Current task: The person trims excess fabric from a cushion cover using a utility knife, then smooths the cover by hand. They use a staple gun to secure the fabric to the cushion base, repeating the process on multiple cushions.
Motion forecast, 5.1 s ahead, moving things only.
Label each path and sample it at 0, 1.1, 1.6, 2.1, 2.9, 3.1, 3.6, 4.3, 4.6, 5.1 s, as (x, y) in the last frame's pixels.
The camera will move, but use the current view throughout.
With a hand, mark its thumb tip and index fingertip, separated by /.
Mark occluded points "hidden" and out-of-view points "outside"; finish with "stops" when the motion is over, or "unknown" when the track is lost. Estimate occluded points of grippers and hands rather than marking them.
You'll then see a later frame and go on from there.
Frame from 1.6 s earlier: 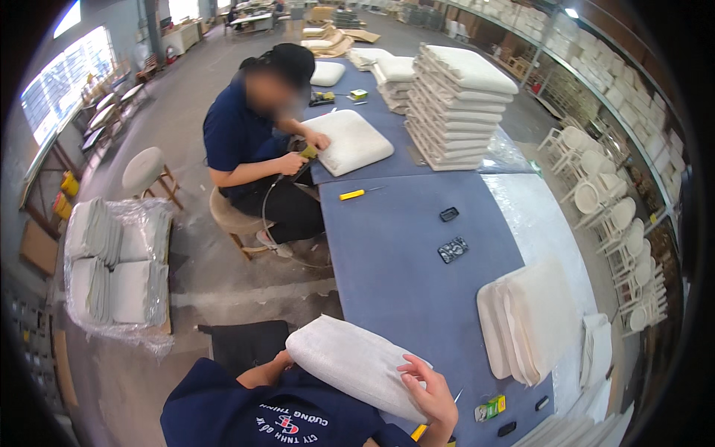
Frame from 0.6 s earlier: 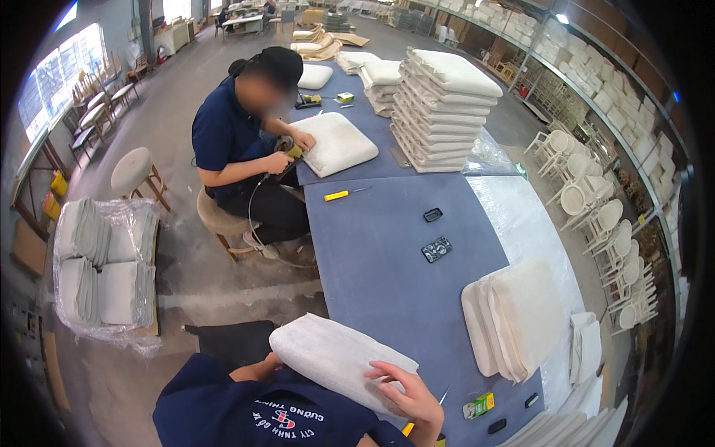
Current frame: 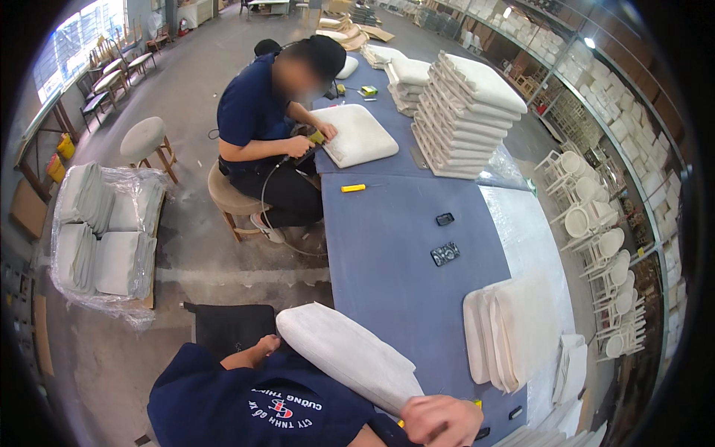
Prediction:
white fabric-covered seat cushion: (349, 355) (349, 355) (349, 355) (349, 355) (371, 357) (416, 331) (414, 325) (403, 311) (412, 297) (418, 302)
left hand: (282, 338)/(279, 340) (267, 331)/(264, 336) (285, 327)/(285, 334) (266, 316)/(272, 326) (329, 261)/(337, 279) (417, 230)/(423, 225) (436, 294)/(444, 273) (446, 249)/(447, 246) (450, 255)/(447, 244) (449, 265)/(452, 245)
right hand: outside (433, 425)/(403, 407) (403, 425)/(393, 427) (329, 426)/(329, 427) (414, 414)/(433, 391) (392, 421)/(422, 404) (422, 359)/(425, 345) (466, 233)/(464, 226) (468, 250)/(469, 235) (472, 291)/(481, 277)

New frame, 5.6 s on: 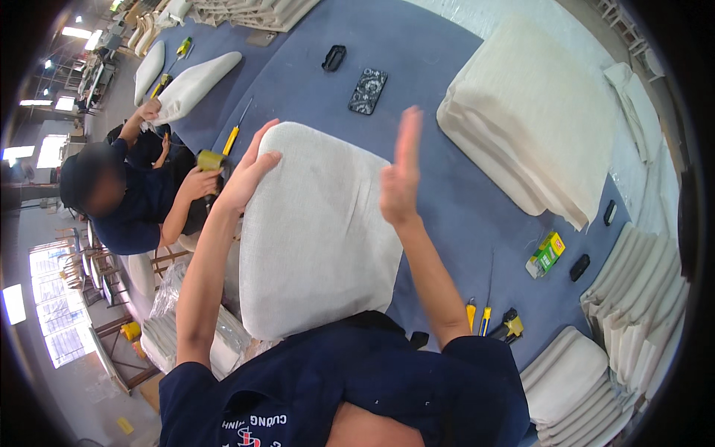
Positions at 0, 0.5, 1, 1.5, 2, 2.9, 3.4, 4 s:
white fabric-covered seat cushion: (320, 229) (331, 237) (294, 259) (304, 245) (310, 241) (297, 240) (305, 245) (322, 282)
left hand: (278, 155)/(278, 123) (313, 143)/(322, 108) (296, 205)/(303, 162) (296, 215)/(275, 162) (273, 206)/(259, 164) (294, 281)/(274, 231) (269, 260)/(252, 219) (295, 298)/(322, 268)
right hand: (386, 170)/(410, 116) (383, 214)/(396, 187) (292, 224)/(326, 145) (339, 215)/(367, 150) (346, 245)/(369, 201) (301, 286)/(307, 231) (322, 287)/(327, 253) (328, 347)/(356, 277)

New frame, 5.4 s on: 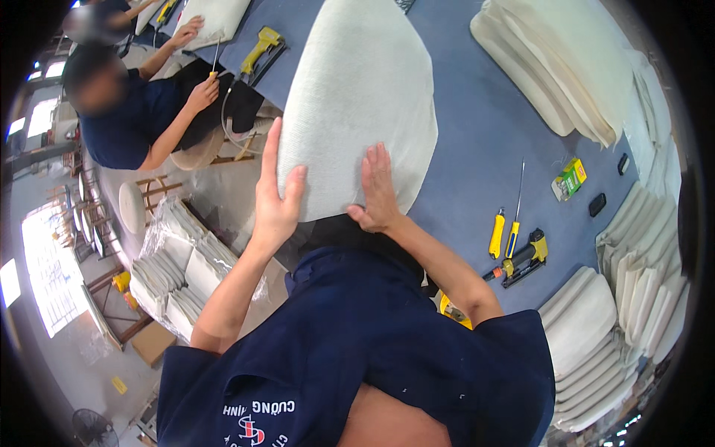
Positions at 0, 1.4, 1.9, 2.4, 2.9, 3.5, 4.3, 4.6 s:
white fabric-covered seat cushion: (355, 112) (355, 105) (355, 103) (395, 108) (447, 117) (427, 106) (352, 116) (348, 114)
left hand: (300, 168)/(275, 122) (283, 160)/(264, 125) (288, 160)/(267, 124) (340, 192)/(334, 136) (403, 179)/(402, 123) (411, 159)/(406, 89) (337, 42)/(332, 24) (348, 62)/(317, 28)
right hand: (346, 212)/(359, 162) (426, 153)/(433, 156) (435, 139)/(431, 149) (437, 124)/(446, 129) (482, 132)/(492, 97) (512, 90)/(505, 44) (355, 24)/outside (341, 58)/(350, 11)

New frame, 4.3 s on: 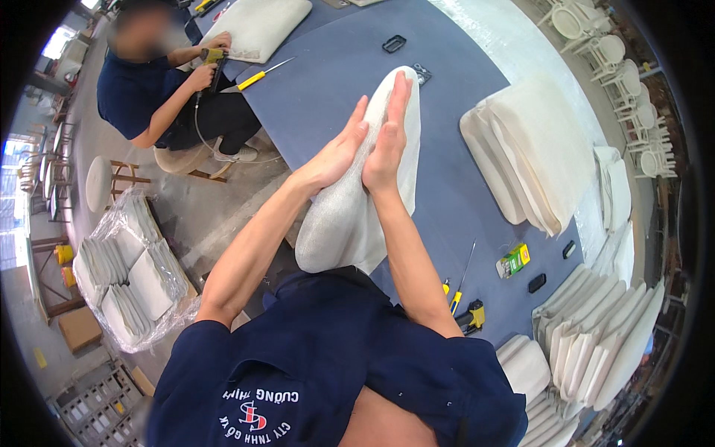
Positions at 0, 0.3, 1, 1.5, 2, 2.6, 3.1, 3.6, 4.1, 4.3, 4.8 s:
white fabric-covered seat cushion: (360, 184) (353, 180) (353, 172) (396, 178) (390, 167) (374, 168) (377, 182) (395, 178) (389, 177) (383, 178) (388, 181)
left hand: (367, 121)/(363, 99) (367, 138)/(350, 98) (355, 140)/(341, 96) (384, 87)/(397, 87) (418, 87)/(422, 80) (419, 93)/(408, 70) (415, 93)/(408, 65) (404, 95)/(412, 89) (417, 119)/(418, 94) (422, 135)/(423, 94) (427, 142)/(429, 94)
right hand: (394, 123)/(403, 78) (368, 138)/(383, 97) (380, 189)/(397, 168) (475, 94)/(459, 70) (457, 86)/(447, 60) (424, 120)/(430, 103) (415, 141)/(429, 118) (455, 142)/(451, 121) (445, 114)/(444, 93) (430, 148)/(428, 135) (446, 150)/(455, 126)

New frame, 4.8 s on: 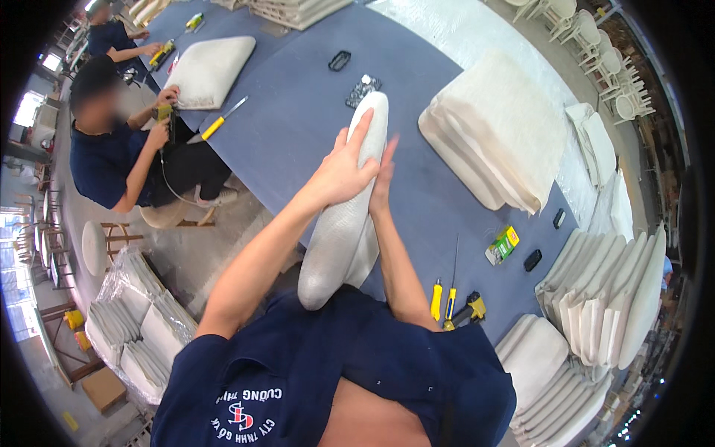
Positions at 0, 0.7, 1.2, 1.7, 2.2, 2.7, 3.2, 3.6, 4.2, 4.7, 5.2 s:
white fabric-covered seat cushion: (345, 207) (336, 209) (326, 210) (334, 209) (345, 209) (356, 213) (357, 210) (373, 212) (369, 227) (386, 224) (361, 244)
left hand: (370, 162)/(363, 112) (308, 246)/(310, 211) (309, 267)/(287, 216) (304, 261)/(287, 211) (307, 257)/(292, 206) (322, 240)/(350, 211) (378, 141)/(403, 119) (348, 97)/(364, 95) (371, 272)/(401, 283) (406, 277)/(436, 273) (336, 314)/(370, 296)
right hand: (394, 161)/(401, 133) (343, 252)/(357, 205) (321, 250)/(329, 208) (344, 261)/(356, 222) (341, 271)/(360, 240) (399, 262)/(396, 250) (359, 298)/(371, 280) (420, 336)/(419, 308) (419, 309)/(429, 313) (418, 295)/(440, 283) (349, 331)/(373, 306)

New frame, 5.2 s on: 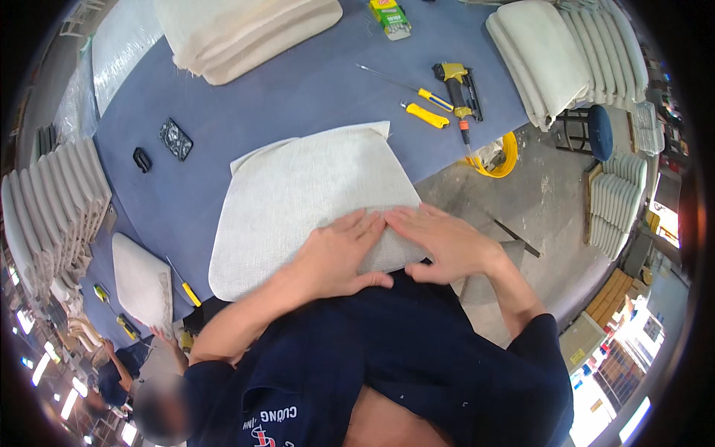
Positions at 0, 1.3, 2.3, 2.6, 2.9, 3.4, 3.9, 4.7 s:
white fabric-covered seat cushion: (313, 207) (296, 207) (302, 230) (326, 215) (311, 229) (252, 242) (247, 228) (323, 209)
left hand: (381, 266)/(378, 217) (215, 272)/(200, 240) (312, 260)/(317, 231) (302, 178)/(306, 163) (270, 217)/(273, 196) (240, 254)/(210, 251) (221, 246)/(213, 231) (262, 181)/(265, 169)
right hand: (407, 258)/(392, 216) (429, 184)/(438, 145) (354, 255)/(329, 226) (322, 178)/(313, 159) (310, 187)/(297, 172) (265, 263)/(225, 244) (250, 258)/(216, 236) (282, 167)/(281, 154)

